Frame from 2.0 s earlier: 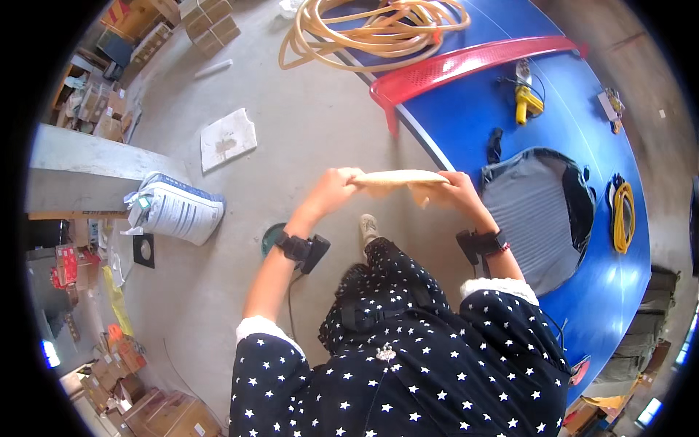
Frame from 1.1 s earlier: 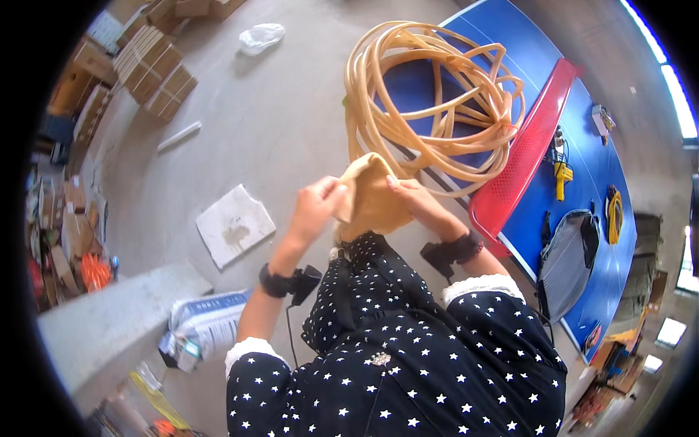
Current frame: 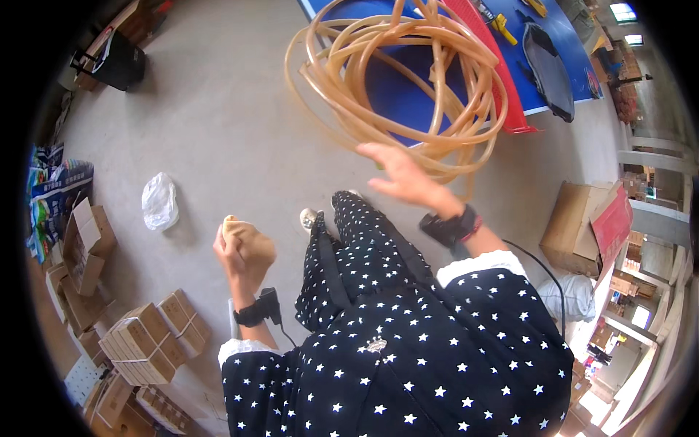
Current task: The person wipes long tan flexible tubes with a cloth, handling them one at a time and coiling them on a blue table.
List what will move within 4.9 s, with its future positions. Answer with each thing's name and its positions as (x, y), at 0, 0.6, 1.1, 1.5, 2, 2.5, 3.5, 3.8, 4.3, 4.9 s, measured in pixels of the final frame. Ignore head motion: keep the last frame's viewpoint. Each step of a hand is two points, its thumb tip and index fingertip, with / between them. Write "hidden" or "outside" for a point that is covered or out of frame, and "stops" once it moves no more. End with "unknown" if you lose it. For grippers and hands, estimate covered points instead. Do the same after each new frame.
yellow cloth: (251, 247) (291, 184) (334, 151) (322, 78) outside outside outside outside outside outside
long tan flexible tube: (402, 82) (396, 81) (399, 83) (395, 49) outside outside outside outside outside outside
left hand: (236, 232)/(238, 222) (285, 156)/(290, 151) (329, 121)/(340, 129) (335, 41)/(348, 53) outside outside outside outside outside outside
right hand: (375, 183)/(366, 148) (358, 125)/(372, 115) (361, 151)/(375, 121) (371, 68)/(376, 53) outside outside outside outside outside outside

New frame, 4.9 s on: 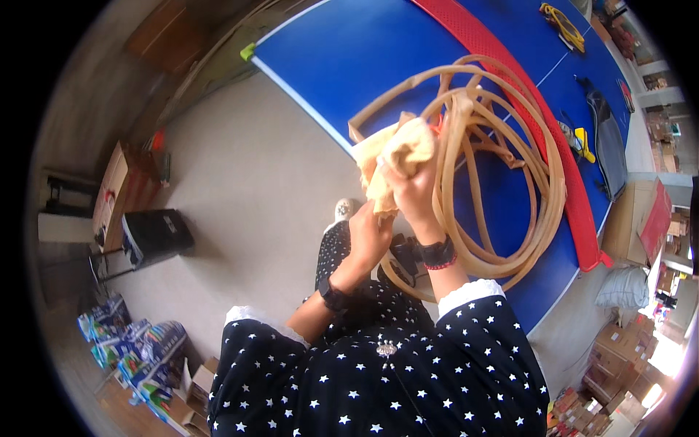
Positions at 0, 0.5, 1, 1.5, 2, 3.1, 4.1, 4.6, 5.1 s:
yellow cloth: (393, 156) (569, 231) (404, 304) (359, 332) (314, 353) (444, 331) (442, 355) (563, 280) (590, 181)
long tan flexible tube: (475, 169) (476, 239) (487, 279) (463, 308) (429, 341) (454, 266) (447, 326) (418, 320) (452, 118)
left hand: (391, 210)/(390, 200) (407, 312)/(410, 302) (395, 315)/(379, 310) (328, 336)/(308, 311) (285, 349)/(294, 332) (162, 338)/(172, 337) (312, 400)/(318, 401) (164, 392)/(129, 372) outside
right hand: (383, 159)/(409, 133) (570, 254)/(590, 217) (464, 295)/(405, 274) (346, 347)/(337, 313) (303, 369)/(289, 344) (436, 330)/(439, 324) (439, 348)/(442, 347) (561, 266)/(570, 267) (587, 169)/(599, 171)

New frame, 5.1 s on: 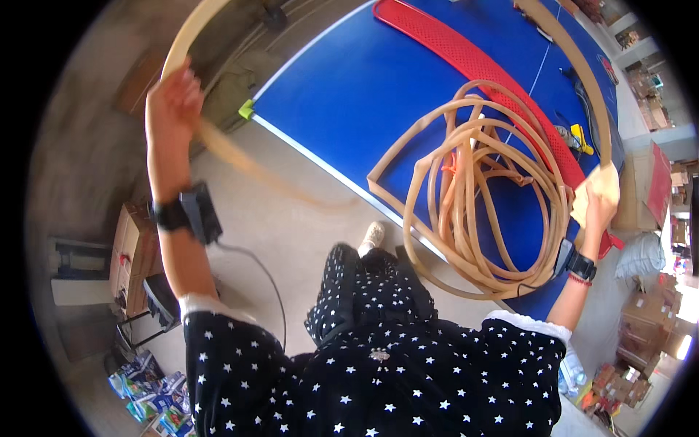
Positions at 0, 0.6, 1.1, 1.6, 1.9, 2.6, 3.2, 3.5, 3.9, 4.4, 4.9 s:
yellow cloth: (595, 191) (531, 122) (509, 99) (458, 95) (437, 83) (512, 314) (483, 213) (414, 138) (374, 155) (408, 183) (388, 195)
long tan flexible tube: (481, 186) (461, 96) (471, 109) (472, 131) (471, 109) (473, 135) (464, 138) (459, 103) (470, 128) (448, 115) (426, 90)
left hand: (185, 66)/(193, 58) outside (290, 7)/(286, 12) (304, 88)/(305, 65) (419, 67)/(445, 48) (445, 1)/outside (434, 133)/(449, 127) (424, 91)/(438, 110) (354, 61)/(364, 69) (297, 27)/(303, 29) (319, 25)/(355, 18)
right hand: (592, 181)/(602, 179) (519, 116)/(527, 117) (494, 97)/(512, 98) (452, 95)/(474, 96) (434, 84)/(457, 76) (507, 303)/(522, 306) (471, 202)/(487, 205) (390, 135)/(431, 132) (354, 164)/(375, 147) (397, 187)/(407, 171) (375, 195)/(381, 181)

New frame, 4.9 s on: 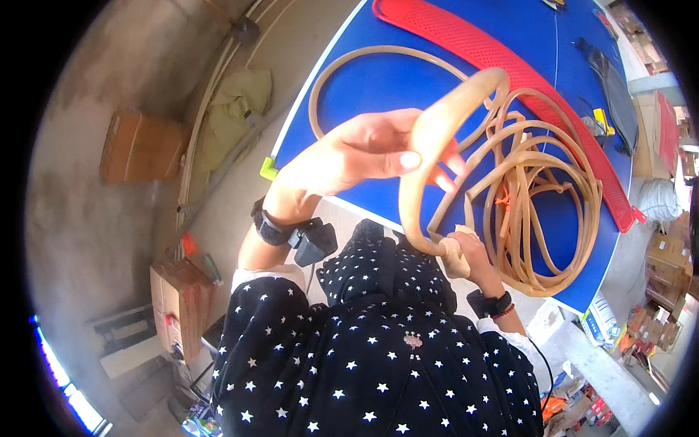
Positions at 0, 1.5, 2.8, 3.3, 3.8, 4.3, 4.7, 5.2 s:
yellow cloth: (457, 253) (523, 194) (474, 219) (447, 207) (451, 247) (471, 269) (471, 226) (462, 212)
long tan flexible tube: (508, 180) (506, 162) (522, 203) (523, 200) (523, 203) (521, 214) (528, 212) (501, 208)
left hand: (420, 164)/(461, 138) (490, 208)/(494, 190) (468, 165)/(474, 178) (432, 160)/(441, 166) (404, 155)/(412, 154) (421, 157)/(434, 164) (445, 227)/(454, 219) (450, 248)/(449, 236)
right hand: (445, 255)/(448, 240) (534, 179)/(521, 166) (461, 215)/(463, 211) (437, 213)/(439, 211) (444, 249)/(444, 238) (465, 278)/(466, 266) (458, 226)/(458, 219) (448, 219)/(452, 199)

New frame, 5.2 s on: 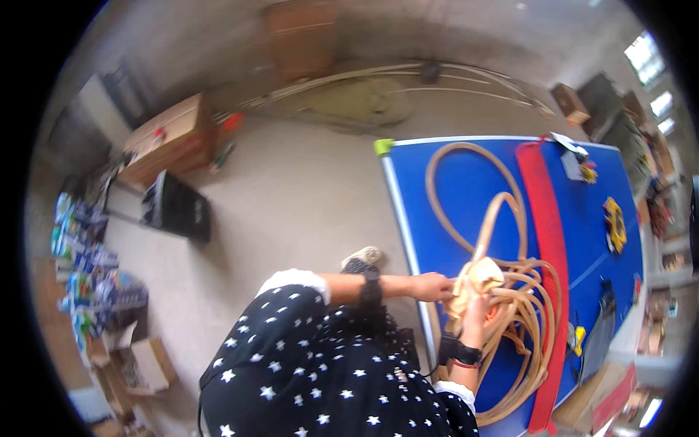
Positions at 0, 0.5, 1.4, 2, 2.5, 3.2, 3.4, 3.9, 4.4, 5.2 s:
yellow cloth: (475, 285) (458, 280) (450, 316) (453, 312) (502, 328) (527, 400) (539, 404) (579, 394) (564, 338) (526, 253)
long tan flexible tube: (502, 300) (496, 304) (513, 311) (530, 291) (541, 266) (522, 274) (516, 284) (528, 278) (523, 286) (516, 284)
left hand: (449, 299)/(451, 294) (473, 240)/(461, 251) (461, 234)/(472, 217) (444, 277)/(467, 272) (473, 199)/(479, 174) (447, 177)/(471, 172) (480, 222)/(492, 212) (512, 232)/(523, 219) (506, 286)/(523, 279) (509, 259)/(528, 235)
right hand: (466, 279)/(474, 274) (449, 278)/(455, 270) (443, 328)/(459, 313) (446, 310)/(465, 294) (504, 322)/(520, 318) (532, 396)/(543, 396) (536, 398)/(551, 401) (579, 385)/(578, 395) unknown

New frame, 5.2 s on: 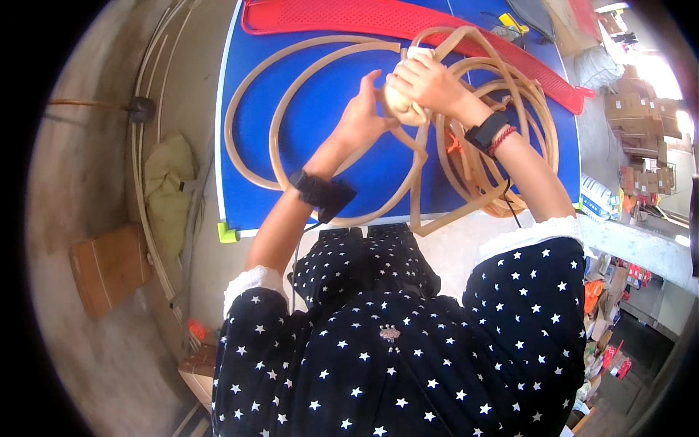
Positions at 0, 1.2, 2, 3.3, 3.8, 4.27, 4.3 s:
yellow cloth: (405, 96) (625, 122) (580, 69) (495, 188) (494, 164) (447, 179) (448, 180)
long tan flexible tube: (442, 131) (476, 126) (452, 121) (393, 134) (416, 135) (412, 119) (414, 119)
left hand: (404, 125)/(379, 77) (366, 205)/(345, 146) (354, 12)/(344, 6) (284, 199)/(269, 216) (263, 188)/(258, 165) (418, 185)/(416, 166) (417, 184)/(414, 167)
right hand: (407, 85)/(394, 76) (618, 115)/(621, 99) (574, 76)/(594, 67) (499, 179)/(507, 167) (495, 156)/(504, 138) (438, 167)/(450, 143) (440, 167)/(452, 144)

